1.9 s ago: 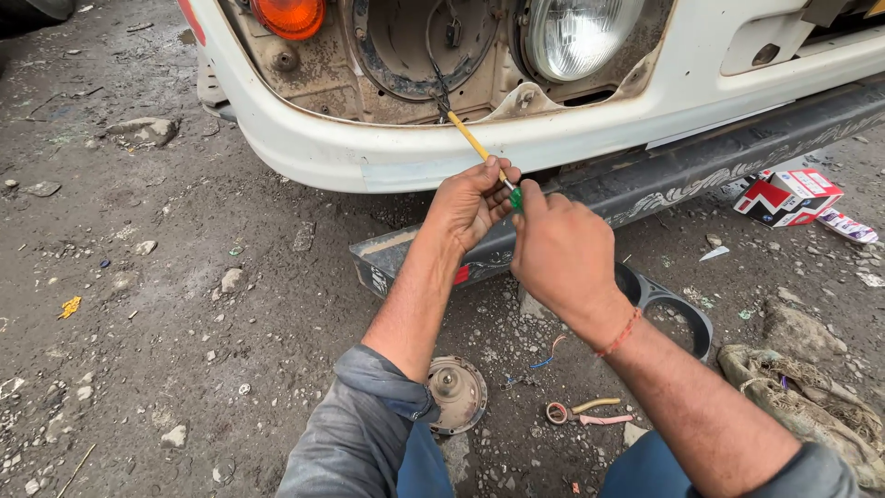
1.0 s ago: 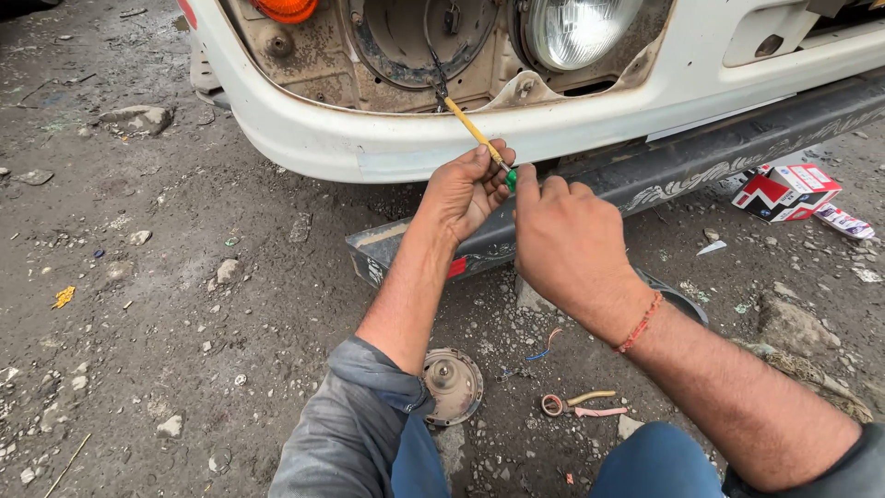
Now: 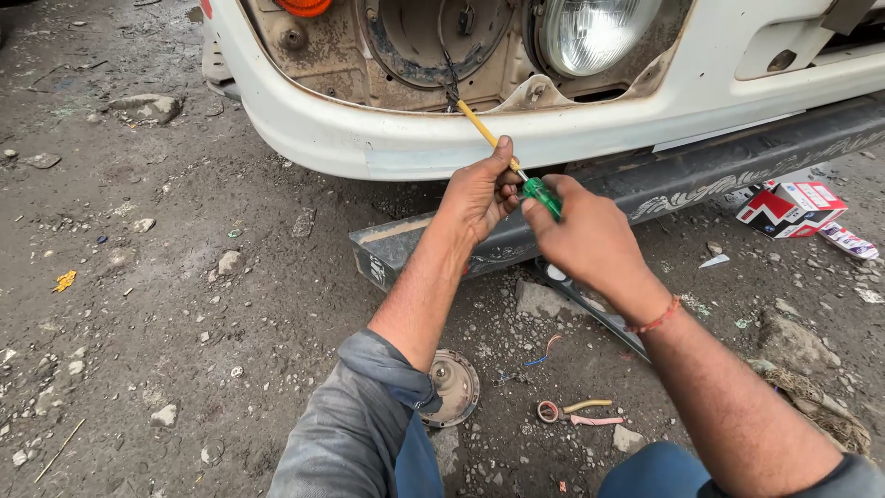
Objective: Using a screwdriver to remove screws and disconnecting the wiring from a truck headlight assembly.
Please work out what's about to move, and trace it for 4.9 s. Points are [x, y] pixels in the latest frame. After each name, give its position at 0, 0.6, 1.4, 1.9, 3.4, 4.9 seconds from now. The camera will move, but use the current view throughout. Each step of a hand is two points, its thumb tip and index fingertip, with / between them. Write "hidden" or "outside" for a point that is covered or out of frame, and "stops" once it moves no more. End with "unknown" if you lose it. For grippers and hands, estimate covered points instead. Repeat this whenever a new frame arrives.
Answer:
green-handled screwdriver with yellow shaft: [514, 165] [516, 173] [526, 182] [564, 143] [562, 152] [566, 135]
left hand: [505, 138]/[516, 165] [504, 148]/[520, 156] [511, 141]/[520, 147] [519, 93]/[526, 94] [522, 93]/[529, 107] [525, 80]/[536, 81]
right hand: [533, 207]/[549, 177] [527, 213]/[534, 183] [553, 209]/[562, 189] [588, 181]/[597, 156] [589, 178]/[585, 168] [598, 172]/[604, 157]

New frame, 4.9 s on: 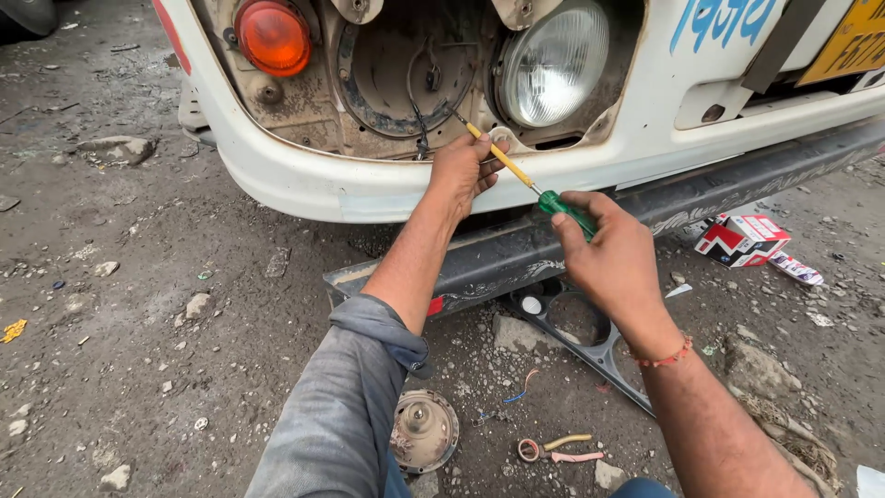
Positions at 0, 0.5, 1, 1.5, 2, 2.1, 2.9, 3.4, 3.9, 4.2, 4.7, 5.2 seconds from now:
green-handled screwdriver with yellow shaft: [530, 183] [583, 106] [583, 105] [586, 77] [583, 76] [582, 74] [569, 84] [573, 94] [577, 82] [572, 86] [567, 101] [572, 107]
left hand: [489, 133]/[499, 134] [526, 49]/[518, 31] [526, 51]/[513, 34] [523, 44]/[535, 37] [545, 41]/[559, 57] [545, 41]/[559, 58] [541, 54]/[552, 61] [539, 51]/[557, 68] [542, 43]/[559, 62] [542, 47]/[553, 74] [536, 62]/[556, 67] [543, 59]/[557, 81]
right hand: [559, 218]/[565, 204] [621, 156]/[635, 134] [617, 149]/[629, 127] [639, 115]/[659, 97] [635, 117]/[667, 103] [632, 106]/[668, 114] [589, 107]/[605, 87] [590, 124]/[597, 91] [613, 72]/[592, 79] [583, 77]/[577, 66] [586, 136]/[600, 95] [584, 145]/[595, 105]

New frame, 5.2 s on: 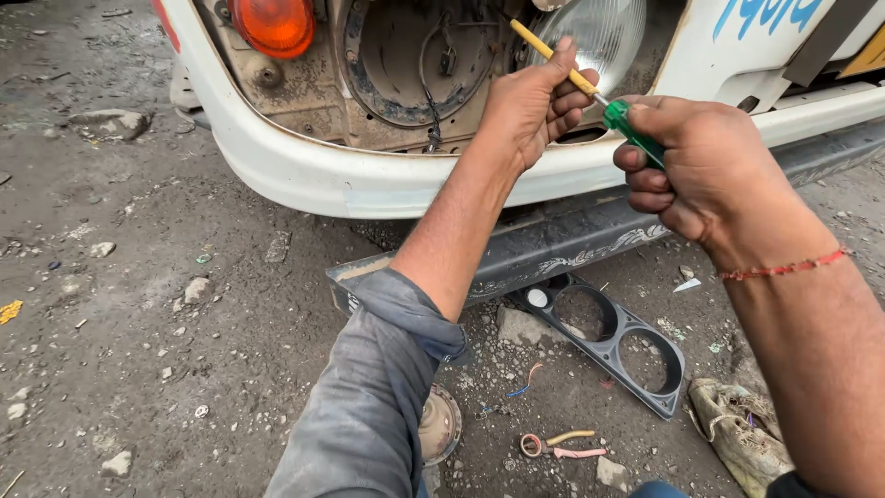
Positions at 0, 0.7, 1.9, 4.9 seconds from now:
green-handled screwdriver with yellow shaft: [600, 100] [600, 110] [586, 99] [549, 457]
dusty round headlight unit: [437, 423] [437, 423] [437, 423] [423, 479]
left hand: [569, 44]/[582, 70] [561, 67]/[579, 77] [552, 68]/[574, 70] unknown
right hand: [615, 145]/[629, 99] [609, 146]/[619, 118] [610, 144]/[599, 108] [461, 467]/[461, 475]

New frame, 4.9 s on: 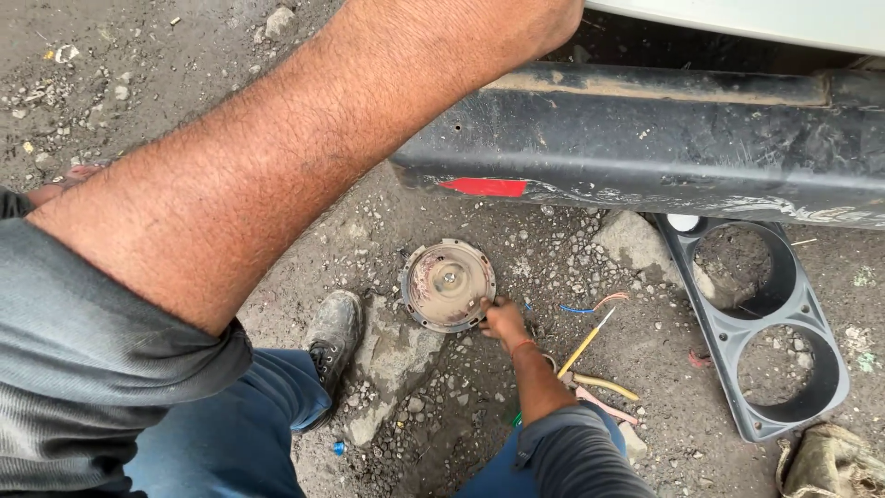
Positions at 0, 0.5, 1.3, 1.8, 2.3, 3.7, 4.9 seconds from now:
dusty round headlight unit: [448, 285] [454, 280] [512, 283] [510, 196] outside outside outside
right hand: [485, 297]/[483, 301] [487, 300]/[485, 303] [582, 340]/[597, 307] [607, 283]/[580, 272] outside outside outside

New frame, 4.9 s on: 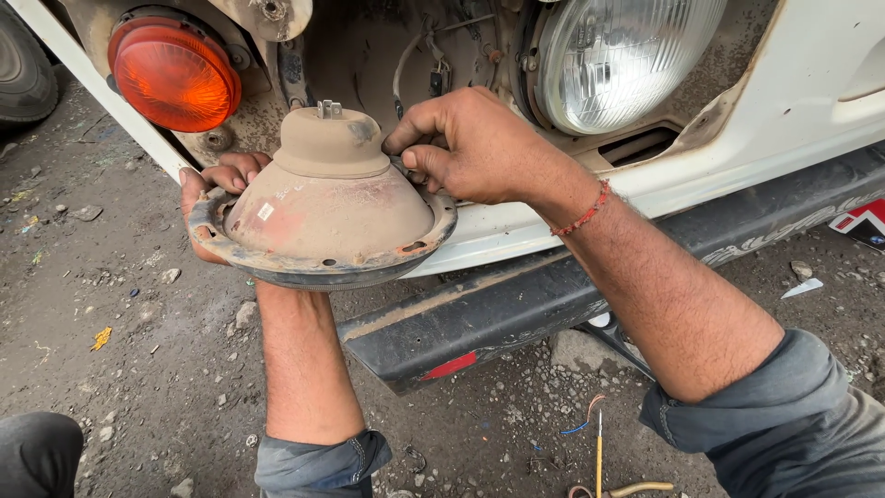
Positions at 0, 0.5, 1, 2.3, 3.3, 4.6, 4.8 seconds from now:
dusty round headlight unit: [326, 201] [331, 205] [330, 199] [347, 151] [344, 187] [349, 196] [338, 191]
headlight wiring plug: [441, 77] [441, 77] [441, 77] hidden [414, 78] [427, 73] [409, 95]
left hand: [183, 180]/[233, 191] [185, 184]/[238, 193] [183, 176]/[234, 192] [190, 119]/[239, 129] [183, 129]/[237, 161] [181, 123]/[234, 154] [170, 120]/[226, 151]
right hand: [403, 157]/[390, 151] [401, 167]/[405, 158] [410, 147]/[393, 127] [425, 216]/[447, 166] [415, 59]/[405, 57] [428, 70]/[435, 92] [407, 99]/[399, 85]

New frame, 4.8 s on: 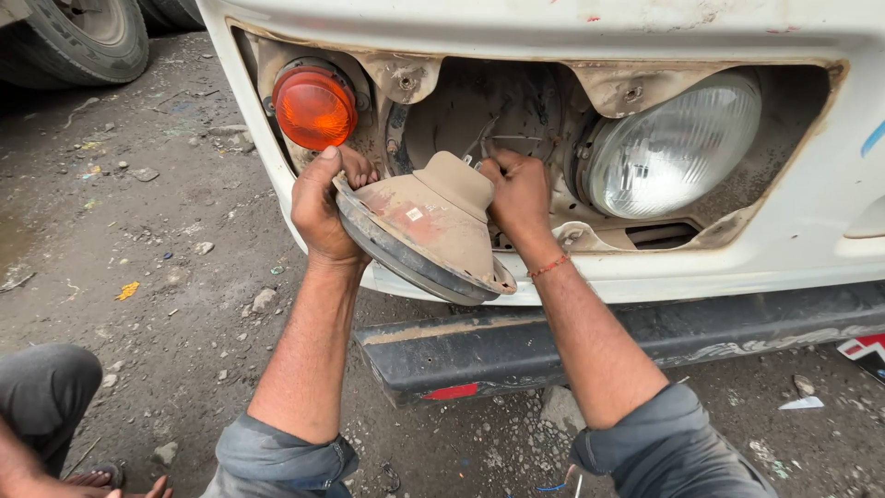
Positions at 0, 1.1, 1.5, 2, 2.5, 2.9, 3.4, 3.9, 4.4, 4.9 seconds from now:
dusty round headlight unit: [426, 228] [431, 219] [410, 210] [423, 199] [421, 216] [418, 209] [414, 204] [417, 205] [409, 207] [413, 212]
headlight wiring plug: [488, 156] [474, 141] [476, 152] [482, 145] [476, 144] [472, 141] [468, 135] [468, 136] [472, 138] [479, 141]
left hand: [325, 155]/[352, 182] [335, 138]/[357, 172] [317, 146]/[347, 165] [330, 140]/[362, 141] [339, 128]/[348, 168] [336, 116]/[345, 151] [330, 111]/[346, 132] [328, 108]/[345, 128] [324, 108]/[337, 137] [328, 112]/[336, 152]
right hand: [487, 161]/[482, 148] [488, 132]/[473, 125] [494, 148]/[478, 129] [499, 143]/[485, 126] [495, 143]/[485, 125] [490, 143]/[481, 126] [480, 144]/[477, 124] [478, 141]/[473, 122] [488, 140]/[478, 113] [496, 141]/[483, 122]

